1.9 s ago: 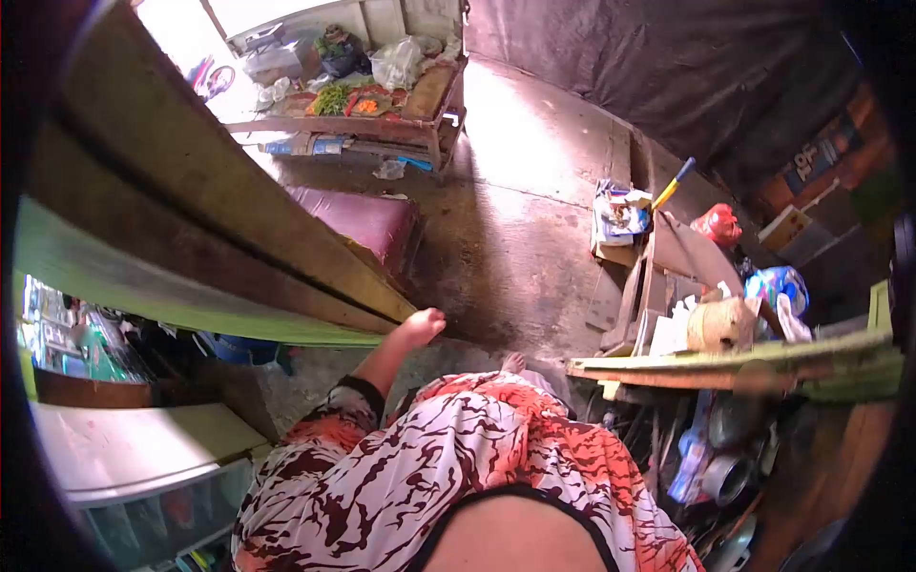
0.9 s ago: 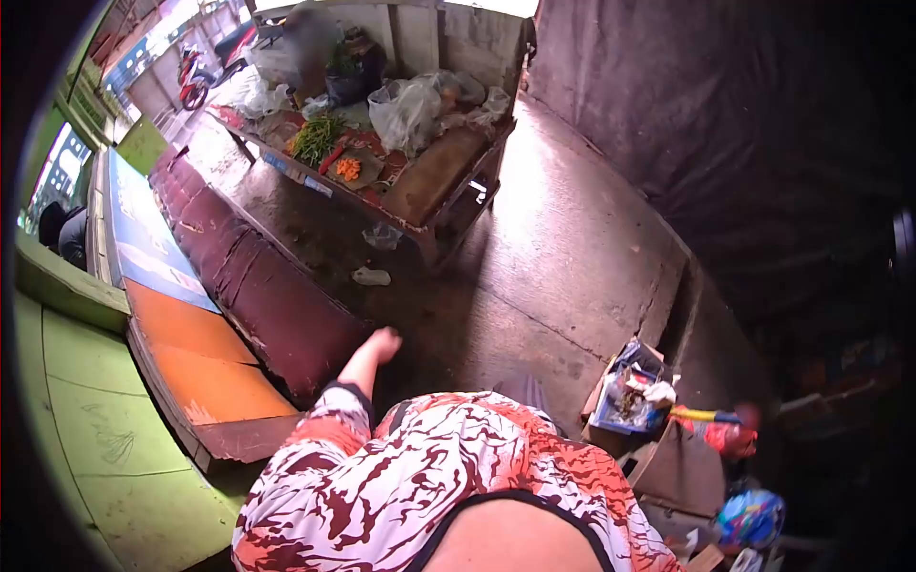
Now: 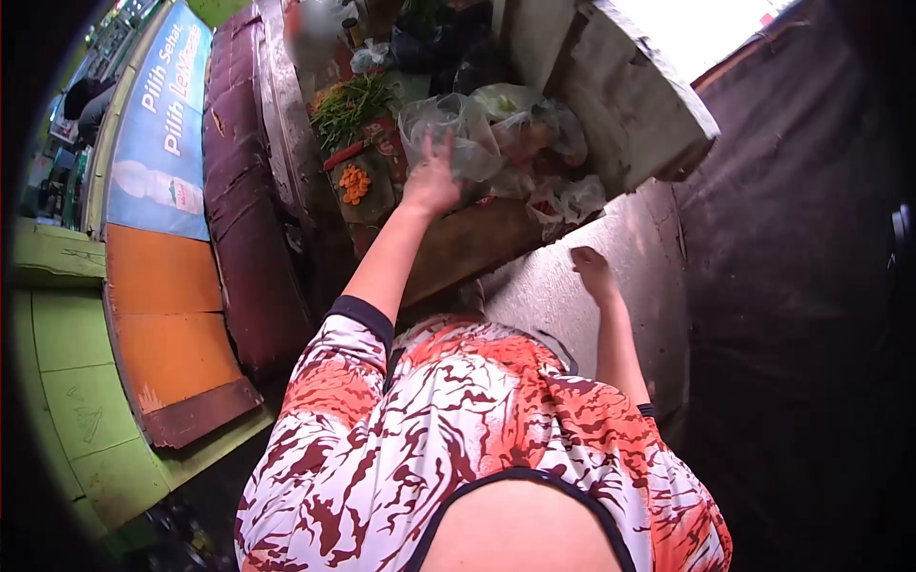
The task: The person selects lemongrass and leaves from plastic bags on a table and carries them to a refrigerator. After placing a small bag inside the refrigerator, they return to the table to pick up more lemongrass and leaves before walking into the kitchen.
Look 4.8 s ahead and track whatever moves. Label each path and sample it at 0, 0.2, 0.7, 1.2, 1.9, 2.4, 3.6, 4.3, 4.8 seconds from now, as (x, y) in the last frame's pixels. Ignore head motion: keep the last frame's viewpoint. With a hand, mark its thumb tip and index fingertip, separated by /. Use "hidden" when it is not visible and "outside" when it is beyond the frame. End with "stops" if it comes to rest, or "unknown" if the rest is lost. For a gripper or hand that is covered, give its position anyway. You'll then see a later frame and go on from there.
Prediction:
large clear plastic bag of lemongrass: (451, 136) (453, 142) (447, 130) (445, 125) (445, 155) (442, 165) (449, 160) (448, 165) (455, 165)
left hand: (461, 169)/(441, 135) (455, 201)/(453, 192) (430, 165)/(425, 160) (417, 146)/(409, 147) (420, 137)/(413, 149) (412, 146)/(408, 148) (445, 190)/(440, 198) (440, 197)/(438, 197) (453, 177)/(451, 177)
right hand: (572, 254)/(573, 252) (528, 228)/(526, 227) (440, 150)/(424, 139) (487, 125)/(476, 130) (441, 153)/(435, 156) (440, 148)/(442, 142) (456, 113)/(456, 119) (441, 152)/(443, 156) (448, 160)/(450, 153)

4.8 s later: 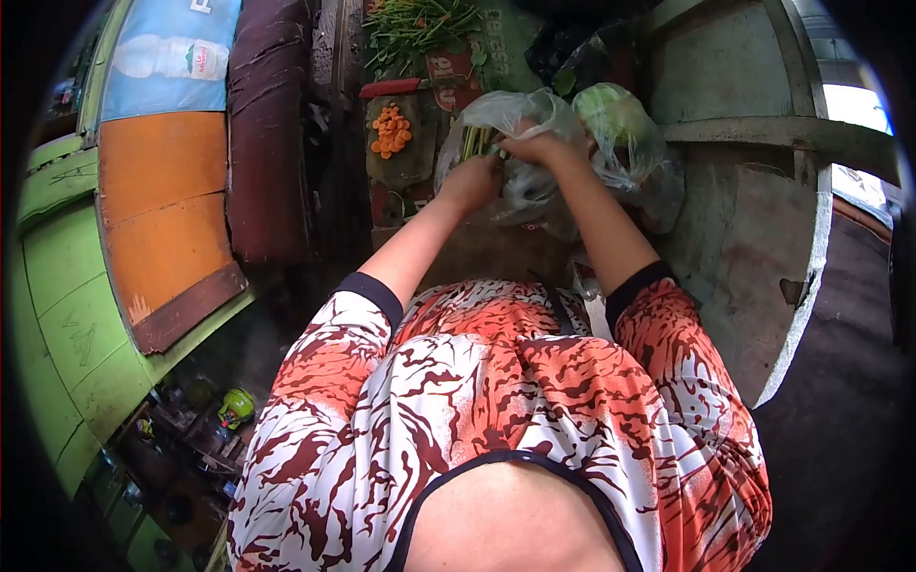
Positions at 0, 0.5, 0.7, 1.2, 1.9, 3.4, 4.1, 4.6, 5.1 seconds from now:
large clear plastic bag of lemongrass: (508, 154) (511, 148) (502, 156) (493, 156) (495, 155) (486, 153) (486, 153) (492, 155) (487, 172)
bunch of lemongrass stalks: hidden hidden hidden (477, 148) (474, 145) (477, 260) (508, 168) (474, 166) (442, 158)
left hand: (499, 173)/(498, 166) (489, 135)/(486, 127) (479, 148)/(478, 135) (463, 148)/(464, 139) (458, 132)/(461, 123) (473, 231)/(501, 251) (508, 181)/(504, 171) (476, 185)/(470, 173) (460, 172)/(456, 172)
right hand: (502, 141)/(510, 128) (514, 109)/(512, 109) (504, 111)/(509, 106) (490, 108)/(496, 114) (480, 103)/(481, 110) (502, 219)/(482, 218) (521, 194)/(523, 185) (512, 166)/(508, 149) (529, 200)/(545, 136)

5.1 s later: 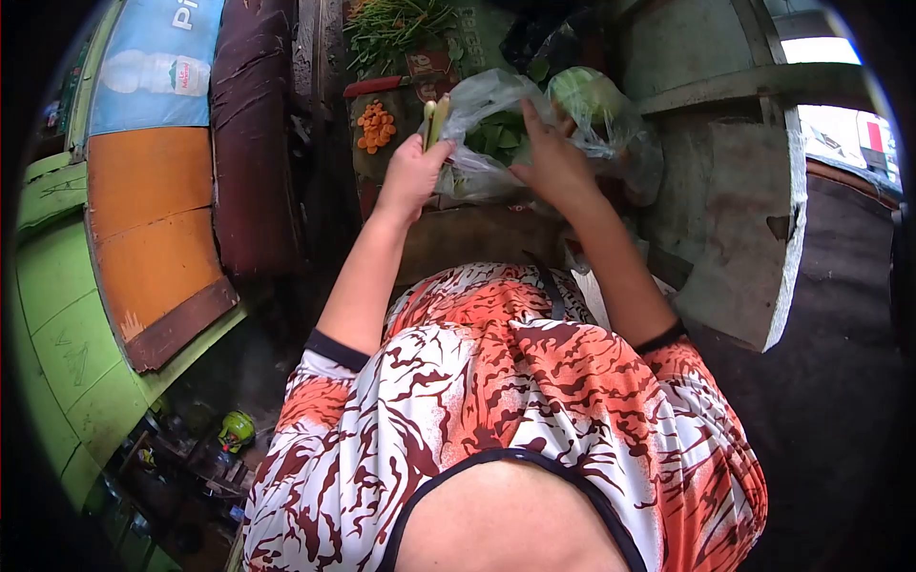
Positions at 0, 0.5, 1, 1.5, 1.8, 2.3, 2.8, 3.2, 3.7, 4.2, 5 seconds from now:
bunch of lemongrass stalks: (434, 129) (445, 234) (430, 239) (433, 250) (437, 245) (435, 234) (450, 230) (448, 222) (447, 219) (438, 227) (446, 226)
small clear plastic bag of leaves: (491, 139) (489, 247) (485, 247) (486, 252) (491, 249) (490, 248) (496, 245) stops
left hand: (453, 140)/(449, 142) (463, 244)/(458, 239) (448, 244)/(439, 246) (449, 258)/(440, 256) (453, 251)/(443, 251) (448, 246)/(438, 249) (464, 243)/(454, 241) (461, 234)/(450, 233) (460, 228)/(448, 230) (453, 234)/(441, 235) (458, 239)/(443, 232)
right hand: (521, 166)/(531, 103) (507, 278)/(507, 250) (517, 256)/(509, 232) (495, 256)/(481, 242) (514, 265)/(503, 257) (479, 243)/(477, 234) (501, 242)/(496, 229) (504, 256)/(498, 240) (507, 220)/(507, 211) (508, 260)/(497, 257) (534, 237)/(536, 222)

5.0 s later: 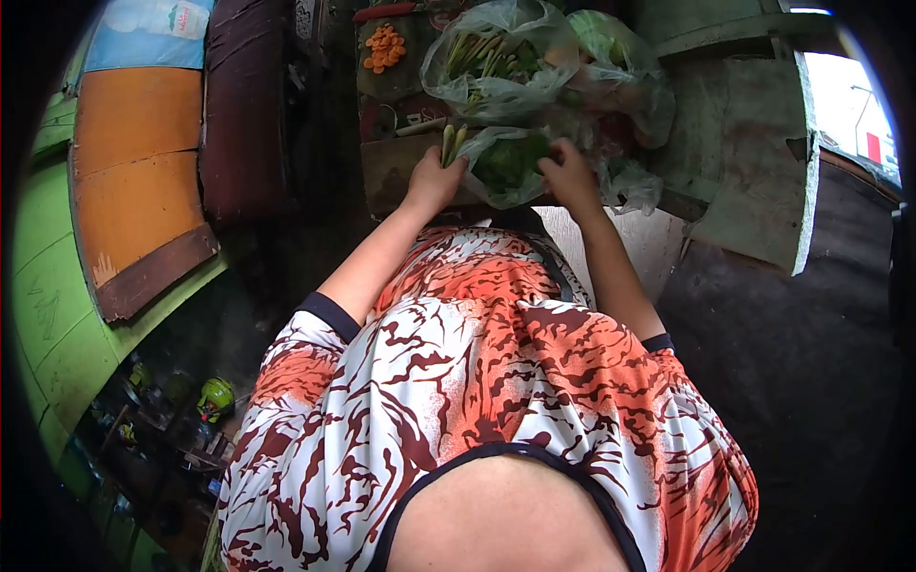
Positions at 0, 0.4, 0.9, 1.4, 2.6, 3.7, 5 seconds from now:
bunch of lemongrass stalks: (451, 147) (451, 147) (451, 151) (448, 149) (444, 154) (430, 161) (465, 162)
handful of green leaves: (532, 150) (506, 156) (521, 167) (536, 160) (500, 163) hidden (524, 179)
left hand: (463, 158)/(446, 157) (464, 158)/(448, 158) (465, 162)/(450, 165) (465, 160)/(448, 163) (456, 167)/(442, 168) (448, 175)/(434, 171) (475, 177)/(465, 176)
right hand: (541, 160)/(544, 148) (510, 154)/(511, 160) (527, 173)/(531, 159) (531, 160)/(530, 154) (508, 166)/(506, 152) (472, 167)/(470, 161) (529, 193)/(534, 177)

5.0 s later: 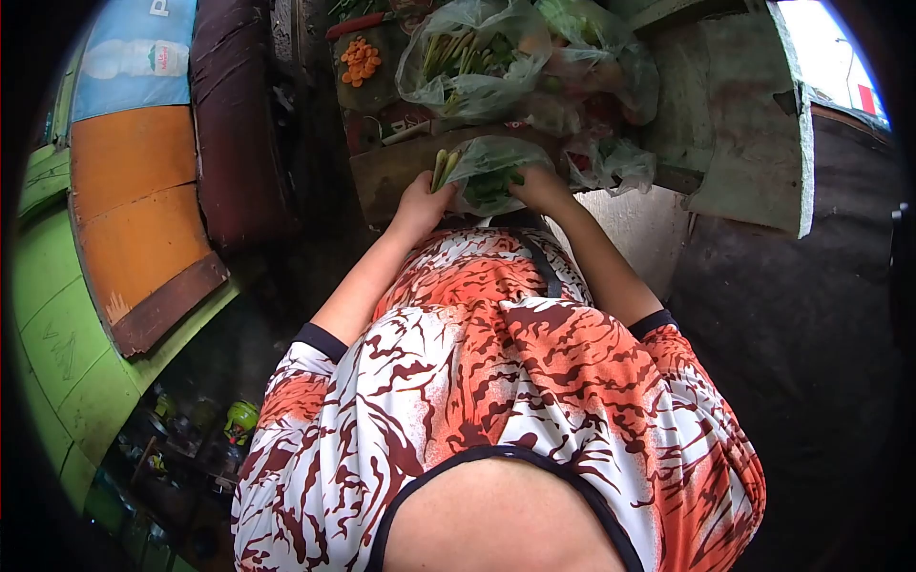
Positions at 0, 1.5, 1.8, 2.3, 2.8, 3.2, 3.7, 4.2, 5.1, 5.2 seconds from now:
bunch of lemongrass stalks: (442, 172) (432, 157) (431, 151) (432, 148) (447, 153) (443, 153) (454, 158) (446, 155) (391, 28) (369, 45)
small clear plastic bag of leaves: (497, 174) (488, 166) (486, 163) (486, 162) (493, 164) (488, 166) (486, 167) (493, 164) (465, 25) (452, 28)
handful of green leaves: (504, 180) (508, 158) (500, 156) (506, 151) (507, 166) (503, 159) (490, 166) (522, 155) (622, 204) (609, 206)
small plastic bag of red chilies: (608, 163) (608, 163) (608, 163) (608, 163) (608, 163) (608, 163) (608, 163) (608, 163) (586, 168) (577, 172)
left hand: (453, 185)/(445, 184) (447, 169)/(439, 172) (447, 162)/(439, 165) (446, 160)/(439, 163) (466, 162)/(460, 164) (459, 169)/(455, 164) (461, 179)/(455, 167) (458, 173)/(448, 166) (417, 39)/(418, 43) (398, 55)/(376, 53)
right hand: (510, 193)/(515, 177) (502, 163)/(507, 145) (501, 163)/(506, 148) (492, 156)/(493, 148) (504, 153)/(503, 151) (496, 155)/(497, 151) (487, 164)/(483, 159) (514, 146)/(510, 143) (625, 184)/(625, 176) (606, 195)/(613, 176)

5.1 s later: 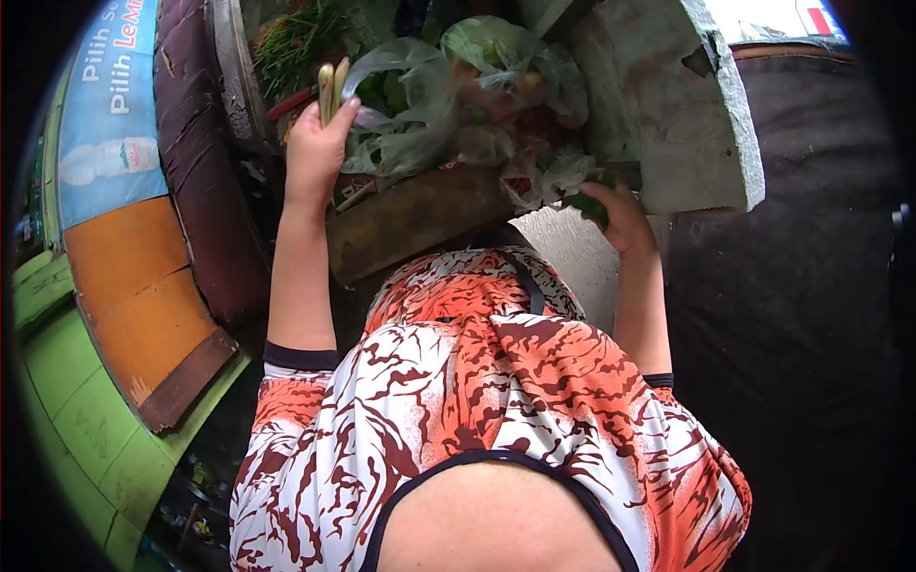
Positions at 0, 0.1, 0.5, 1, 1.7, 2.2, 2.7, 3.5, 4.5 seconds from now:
bunch of lemongrass stalks: (331, 97) (318, 113) (477, 162) (442, 127) (423, 206) (354, 237) (372, 248) (357, 306) (296, 483)
small clear plastic bag of leaves: (389, 86) (383, 85) (380, 108) (380, 108) (380, 108) (380, 108) (380, 108) (380, 108) hidden
handful of green leaves: (588, 204) (578, 208) (556, 192) (557, 179) (515, 195) (550, 150) (505, 178) (369, 272) (280, 461)
small plastic bag of red chilies: (547, 179) (540, 183) (528, 187) (504, 167) (526, 142) (526, 142) (526, 142) hidden hidden
left hand: (355, 102)/(359, 104) (345, 116)/(327, 118) (489, 185)/(473, 159) (462, 146)/(451, 142) (431, 216)/(428, 221) (361, 241)/(359, 249) (379, 243)/(383, 245) (371, 285)/(368, 288) (293, 478)/(297, 470)
right hand: (587, 185)/(586, 177) (573, 199)/(577, 177) (547, 183)/(552, 175) (550, 163)/(546, 155) (501, 182)/(484, 164) (543, 141)/(534, 114) (456, 152)/(447, 136) (355, 280)/(326, 281) (272, 466)/(280, 464)

